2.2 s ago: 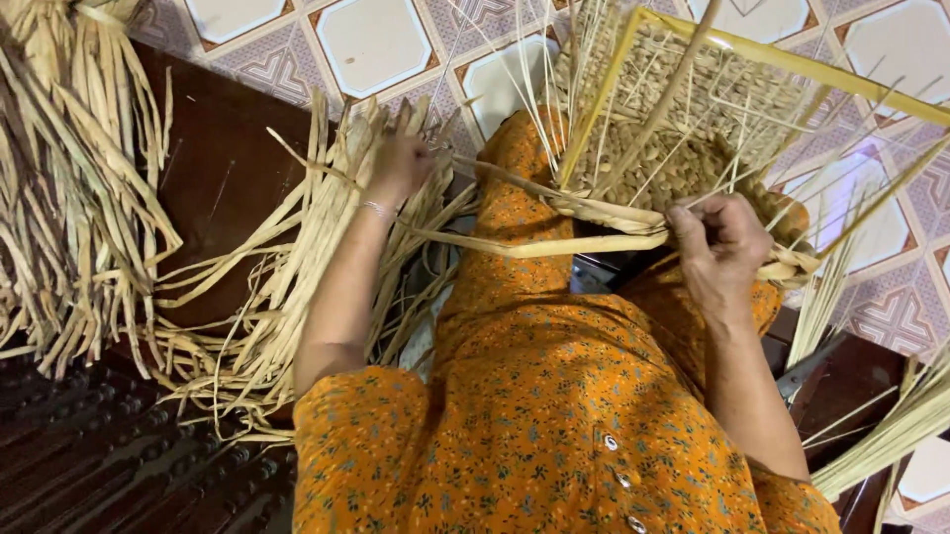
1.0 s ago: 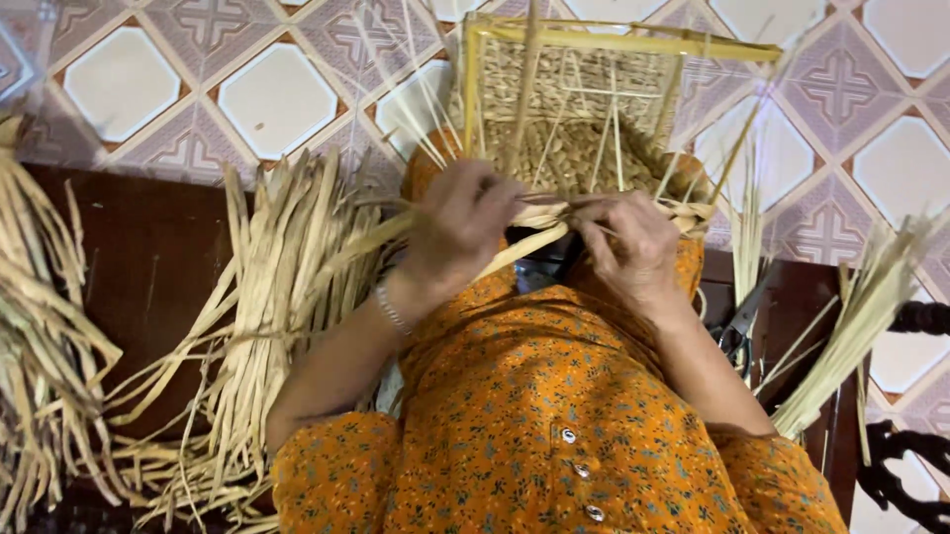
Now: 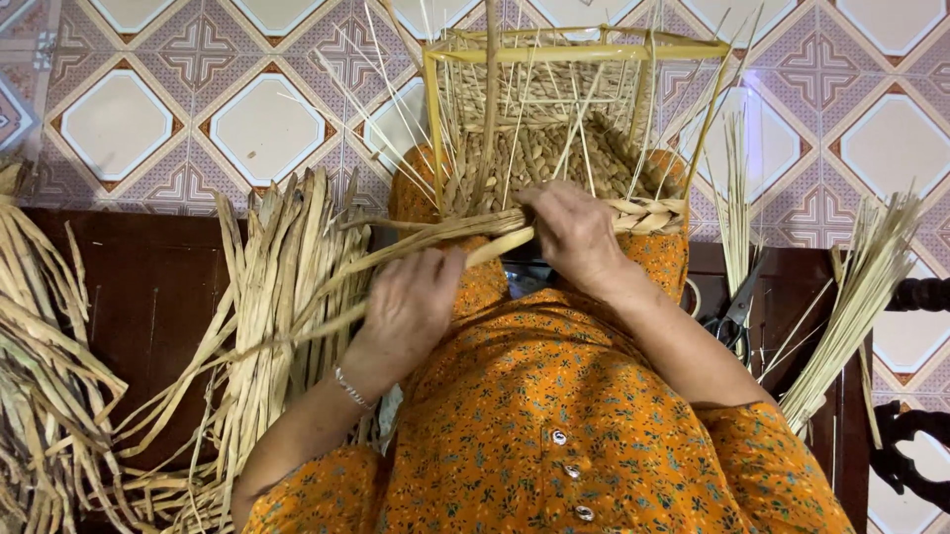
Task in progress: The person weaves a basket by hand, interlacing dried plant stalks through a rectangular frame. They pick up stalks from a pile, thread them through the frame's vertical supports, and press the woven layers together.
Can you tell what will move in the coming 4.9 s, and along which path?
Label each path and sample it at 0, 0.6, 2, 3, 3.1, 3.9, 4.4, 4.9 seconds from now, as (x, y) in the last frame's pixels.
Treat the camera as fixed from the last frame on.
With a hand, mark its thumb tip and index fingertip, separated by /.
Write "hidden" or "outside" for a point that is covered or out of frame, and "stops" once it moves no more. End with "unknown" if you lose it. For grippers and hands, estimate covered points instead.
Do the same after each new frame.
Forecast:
long dried weaving stalk: (478, 257) (439, 188) (458, 271) (384, 230) (383, 210) (395, 118) (397, 140) (330, 221)
long dried weaving stalk: (393, 252) (372, 276) (449, 238) hidden hidden (477, 263) (467, 260) (460, 267)
left hand: (441, 270)/(451, 258) (519, 191)/(504, 185) (447, 256)/(424, 239) (507, 186)/(484, 191) (493, 186)/(479, 191) (497, 272)/(488, 229) (462, 208)/(471, 199) (453, 228)/(440, 196)
right hand: (528, 201)/(526, 196) (526, 220)/(528, 218) (502, 205)/(531, 187) (503, 225)/(503, 220) (510, 224)/(511, 223) (515, 194)/(521, 186) (514, 205)/(521, 199) (494, 222)/(487, 210)

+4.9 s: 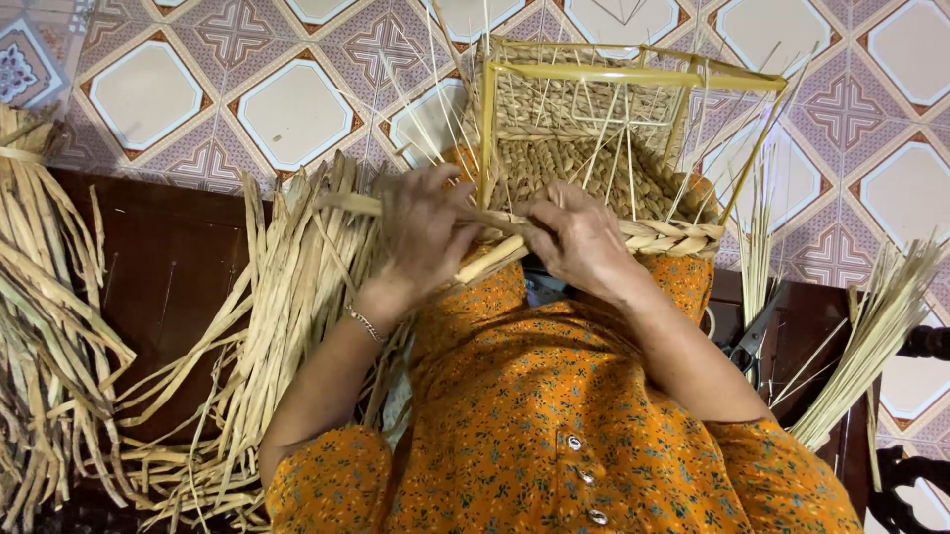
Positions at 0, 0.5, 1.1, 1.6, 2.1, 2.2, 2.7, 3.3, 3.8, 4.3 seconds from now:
long dried weaving stalk: (364, 205) (372, 205) (408, 199) (407, 197) (401, 195) (403, 193) (400, 204) (414, 88) (402, 133) (619, 107)
long dried weaving stalk: (487, 263) (487, 261) (486, 255) (482, 249) (462, 247) (449, 238) (437, 221) (365, 250) (382, 249) (456, 267)
left hand: (484, 223)/(475, 190) (481, 222)/(470, 233) (482, 274)/(484, 246) (475, 264)/(465, 228) (447, 264)/(429, 252) (426, 250)/(411, 257) (407, 213)/(390, 202) (475, 225)/(480, 220) (485, 206)/(505, 178) (439, 193)/(451, 213)
right hand: (525, 222)/(519, 209) (521, 221)/(529, 218) (539, 206)/(553, 189) (539, 217)/(547, 208) (537, 208)/(538, 215) (546, 198)/(546, 207) (489, 255)/(486, 209) (513, 198)/(521, 181) (472, 226)/(495, 215) (472, 204)/(497, 203)

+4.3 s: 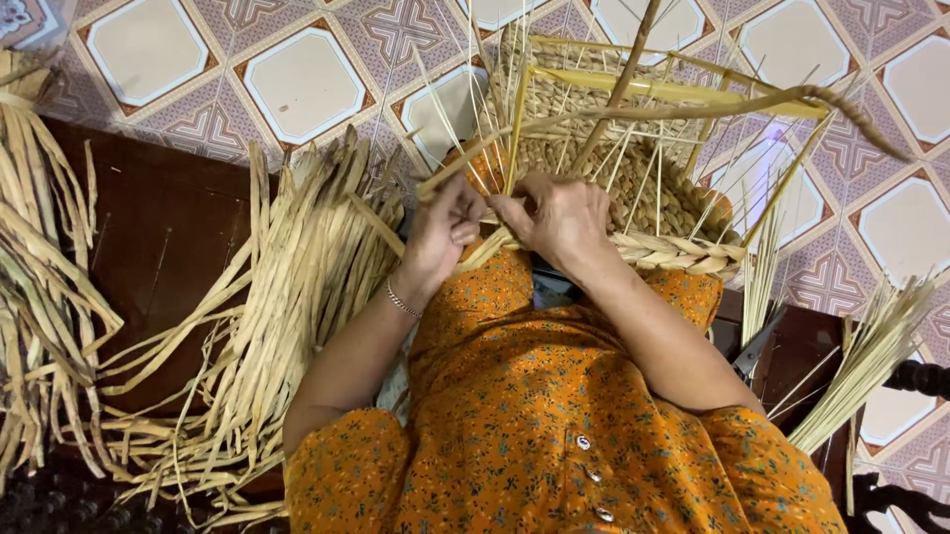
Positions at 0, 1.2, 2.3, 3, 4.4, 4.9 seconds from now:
rectangular woven basket with yellow frame: (635, 156) (636, 157) (649, 111) (614, 118) (595, 118) (602, 111)
long dried weaving stalk: (661, 113) (416, 220) outside (587, 110) (601, 183) (589, 184)
long dried weaving stalk: (475, 260) (477, 255) (592, 101) (642, 157) (659, 250) (639, 248)
left hand: (464, 182)/(474, 203) (452, 267)/(439, 259) (448, 149)/(439, 131) (501, 146)/(450, 102) (625, 281)/(624, 266) (705, 188)/(710, 188)
right hand: (498, 196)/(523, 198) (510, 189)/(521, 206) (746, 118)/(745, 99) (744, 198)/(764, 171) (709, 203)/(703, 202) (705, 199)/(698, 202)

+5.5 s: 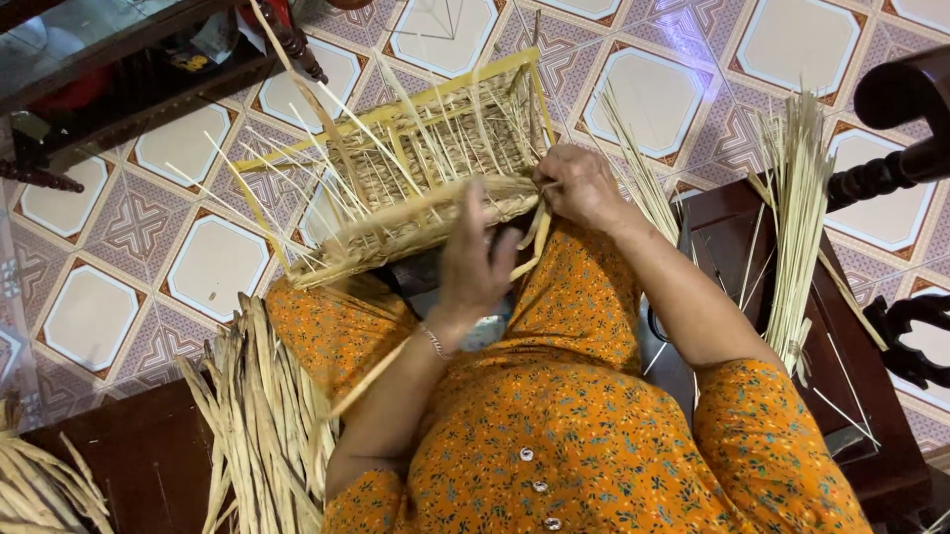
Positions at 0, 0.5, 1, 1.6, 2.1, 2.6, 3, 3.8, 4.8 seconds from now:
long dried weaving stalk: (423, 205) (422, 285) (409, 250) (389, 262) (407, 273) (405, 316) (500, 278) (501, 264) (392, 189)
long dried weaving stalk: (527, 264) (526, 263) (536, 235) (437, 171) (436, 195) (418, 233) (396, 219) (397, 249) (384, 284)
left hand: (514, 233)/(486, 182) (494, 247)/(501, 249) (541, 249)/(514, 215) (516, 194)/(518, 180) (505, 178)/(514, 189) (532, 225)/(530, 202) (506, 193)/(504, 185) (489, 213)/(493, 202) (495, 186)/(490, 189)
right hand: (548, 174)/(542, 181) (544, 169)/(553, 180) (532, 170)/(530, 159) (537, 191)/(530, 183) (540, 182)/(537, 180) (525, 181)/(528, 182) (528, 204)/(530, 192) (529, 175)/(535, 174) (523, 192)/(518, 184)

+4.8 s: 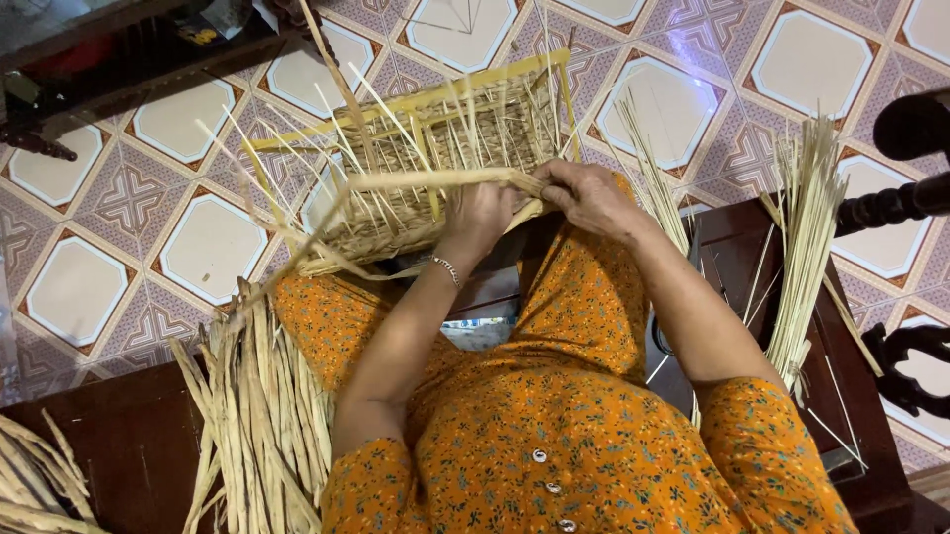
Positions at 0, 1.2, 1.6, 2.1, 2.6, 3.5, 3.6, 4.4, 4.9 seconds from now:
long dried weaving stalk: (408, 179) (367, 247) (374, 244) (372, 250) (382, 278) (367, 248) (367, 247) (400, 242) (405, 240)
long dried weaving stalk: (393, 274) (494, 266) (514, 235) (368, 182) (400, 158) (468, 277) (469, 277) (470, 297) (485, 303)
left hand: (511, 185)/(506, 187) (466, 205)/(465, 209) (504, 244)/(483, 231) (477, 177)/(469, 172) (494, 174)/(493, 185) (461, 205)/(460, 203) (458, 205)/(461, 201) (372, 249)/(359, 244) (227, 333)/(234, 327)
right hand: (541, 193)/(536, 184) (531, 173)/(538, 180) (528, 172)/(527, 137) (517, 199)/(512, 184) (523, 190)/(520, 180) (501, 191)/(504, 187) (511, 186)/(520, 187) (521, 192)/(528, 189) (537, 184)/(539, 185)

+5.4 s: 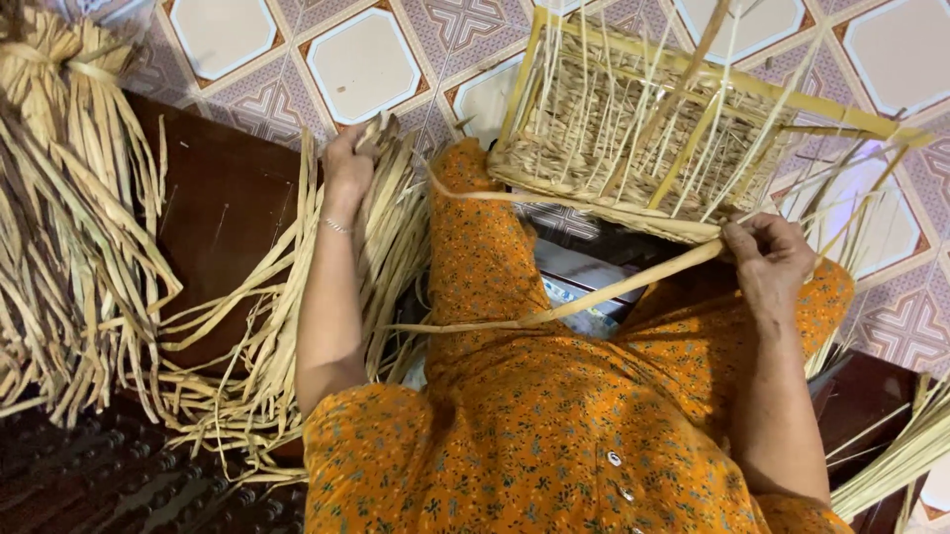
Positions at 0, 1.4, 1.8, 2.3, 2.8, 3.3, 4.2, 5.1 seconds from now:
rectangular woven basket with yellow frame: (661, 133) (681, 137) (675, 139) (675, 137) (685, 139) (679, 138) (684, 137) (674, 137)
long dried weaving stalk: (572, 205) (543, 176) (541, 173) (549, 177) hidden hidden hidden hidden
long dried weaving stalk: (594, 298) (608, 280) (600, 148) (686, 127) (613, 292) (604, 281) (676, 248) (530, 206)
dried plant stalk: (334, 223) (519, 212) (517, 213) (484, 248) (532, 195) (535, 197) (559, 202) (543, 168)
left hand: (366, 144)/(364, 129) (669, 230)/(724, 214) (656, 196)/(657, 194) (704, 194)/(700, 198) (695, 224)/(703, 217) (627, 204)/(626, 209) (673, 277)/(677, 234) (644, 196)/(638, 213)
right hand: (731, 226)/(738, 227) (723, 211)/(747, 203) (715, 218)/(711, 207) (721, 224)/(724, 211) (699, 224)/(694, 216) (698, 200)/(703, 208) (708, 204)/(752, 197) (699, 214)/(699, 209)

